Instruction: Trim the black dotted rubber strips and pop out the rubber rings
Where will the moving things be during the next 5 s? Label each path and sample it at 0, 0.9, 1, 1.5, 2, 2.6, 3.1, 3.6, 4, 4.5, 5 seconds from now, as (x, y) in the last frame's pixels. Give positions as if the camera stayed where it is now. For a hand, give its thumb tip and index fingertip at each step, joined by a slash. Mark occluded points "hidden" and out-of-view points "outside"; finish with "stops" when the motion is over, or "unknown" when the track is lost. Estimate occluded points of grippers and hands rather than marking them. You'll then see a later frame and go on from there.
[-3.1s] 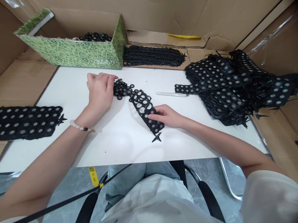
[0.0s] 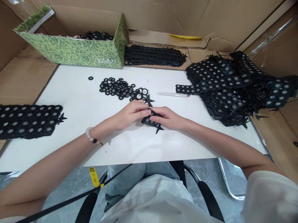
black perforated rubber strip with star-shaped tabs: (149, 113) (148, 107) (150, 107) (148, 108) (149, 109) (144, 105) (149, 116) (147, 108) (140, 106) (149, 113) (143, 108)
left hand: (151, 111)/(140, 118) (144, 106)/(134, 109) (153, 117)/(139, 117) (149, 112)/(143, 116) (146, 109)/(138, 116) (112, 72)/(109, 81) (155, 118)/(143, 118) (142, 98)/(139, 110) (116, 79)/(113, 85) (154, 117)/(140, 119) (133, 90)/(130, 106)
right hand: (149, 119)/(148, 121) (149, 114)/(151, 116) (149, 115)/(151, 117) (150, 112)/(153, 116) (151, 111)/(151, 115) (153, 108)/(157, 114) (150, 117)/(150, 121) (151, 110)/(153, 117) (149, 114)/(155, 120) (149, 112)/(155, 118) (151, 112)/(151, 117)

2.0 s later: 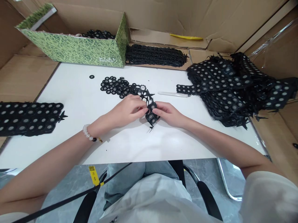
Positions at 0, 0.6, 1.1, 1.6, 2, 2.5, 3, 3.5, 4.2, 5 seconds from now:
black perforated rubber strip with star-shaped tabs: (150, 108) (145, 104) (149, 115) (147, 107) (140, 106) (149, 112) (143, 107) (136, 105) (140, 98) (141, 98)
left hand: (147, 108)/(139, 115) (113, 71)/(110, 80) (155, 117)/(143, 117) (143, 97)/(139, 109) (117, 78)/(114, 84) (154, 117)/(141, 118) (133, 89)/(130, 105) (125, 84)/(124, 81) (154, 115)/(140, 117) (145, 107)/(142, 115)
right hand: (151, 110)/(152, 114) (154, 108)/(157, 113) (150, 116)/(151, 120) (152, 109)/(153, 116) (150, 113)/(155, 119) (149, 111)/(156, 118) (151, 111)/(152, 116) (151, 109)/(151, 110) (150, 115)/(149, 114) (153, 110)/(153, 112)

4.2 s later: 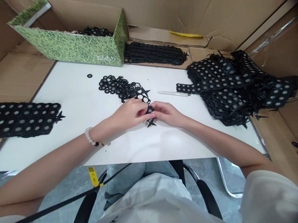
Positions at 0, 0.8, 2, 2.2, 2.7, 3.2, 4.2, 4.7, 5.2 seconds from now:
black perforated rubber strip with star-shaped tabs: (140, 97) (141, 97) (139, 101) (139, 102) (145, 101) (143, 98) (146, 102) (141, 100) (145, 104)
left hand: (154, 115)/(140, 117) (145, 107)/(142, 115) (127, 87)/(128, 97) (134, 89)/(129, 99) (149, 111)/(141, 114) (133, 93)/(131, 100) (156, 120)/(144, 120) (153, 115)/(147, 122) (113, 77)/(118, 75)
right hand: (150, 114)/(149, 114) (153, 110)/(153, 112) (159, 99)/(160, 102) (157, 101)/(159, 103) (149, 116)/(154, 111) (152, 107)/(158, 103) (151, 114)/(156, 110) (151, 113)/(157, 111) (166, 103)/(171, 100)

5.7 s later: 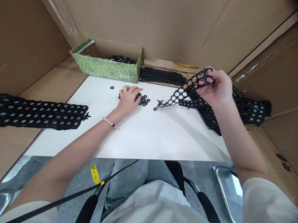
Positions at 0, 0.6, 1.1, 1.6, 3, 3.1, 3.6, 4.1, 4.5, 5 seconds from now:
black perforated rubber strip with star-shaped tabs: (184, 93) (167, 24) (173, 72) hidden hidden hidden hidden hidden hidden hidden
white pen-style craft knife: (178, 107) (178, 107) (178, 107) (175, 107) (195, 112) (192, 114) (189, 117) (188, 117) (189, 116) (193, 110)
wide black dotted rubber sheet: (41, 114) (41, 114) (41, 114) (37, 117) (128, 124) (128, 124) (129, 124) (130, 124) (129, 123) (98, 118)
left hand: (141, 97)/(143, 91) (146, 107)/(150, 106) (146, 107)/(151, 105) (90, 102)/(83, 100) (161, 118)/(161, 115) (161, 117)/(161, 115) (162, 115)/(163, 113) stops
right hand: (205, 75)/(210, 74) outside/(182, 4) (192, 74)/(191, 73) (182, 107)/(179, 105) (181, 107)/(174, 116) (177, 109)/(172, 116) (171, 115)/(171, 114) (171, 116)/(172, 114) (176, 110)/(173, 113) (184, 103)/(183, 105)

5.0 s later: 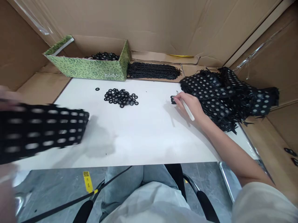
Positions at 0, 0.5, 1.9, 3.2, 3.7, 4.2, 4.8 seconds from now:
white pen-style craft knife: (186, 107) (186, 104) (167, 122) (179, 114) (178, 115) (179, 112) (178, 111)
wide black dotted rubber sheet: (81, 124) (40, 121) (61, 115) stops
narrow black dotted rubber strip: (205, 97) (207, 99) (132, 126) (128, 120) (126, 121) (126, 121) (131, 120)
right hand: (176, 99)/(175, 102) (182, 99)/(182, 98) (155, 120)/(161, 116) (160, 113)/(160, 111) (160, 114)/(160, 113) (160, 113)/(161, 112) (161, 111)/(161, 111)

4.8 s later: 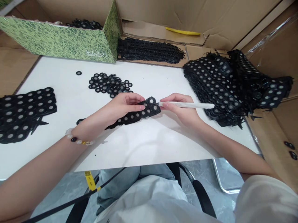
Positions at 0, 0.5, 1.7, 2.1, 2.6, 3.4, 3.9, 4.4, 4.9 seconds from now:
white pen-style craft knife: (185, 105) (189, 103) (183, 108) (183, 110) (180, 113) (179, 109) (180, 109) (177, 112) (186, 101)
narrow black dotted rubber strip: (121, 119) (124, 122) (124, 121) (124, 121) (124, 120) (122, 120) (122, 120) (122, 120) (126, 124)
left hand: (147, 109)/(146, 105) (150, 114)/(147, 112) (150, 112)/(152, 109) (151, 113)/(150, 104) (151, 112)/(148, 103) (151, 114)/(149, 113) (151, 113)/(149, 105) (152, 112)/(149, 102) (149, 109)/(148, 106)
right hand: (161, 104)/(160, 103) (165, 102)/(163, 101) (157, 109)/(161, 109) (156, 109)/(162, 112) (155, 109)/(159, 114) (154, 111)/(160, 114) (155, 109)/(161, 112) (154, 108)/(158, 113) (158, 103)/(163, 105)

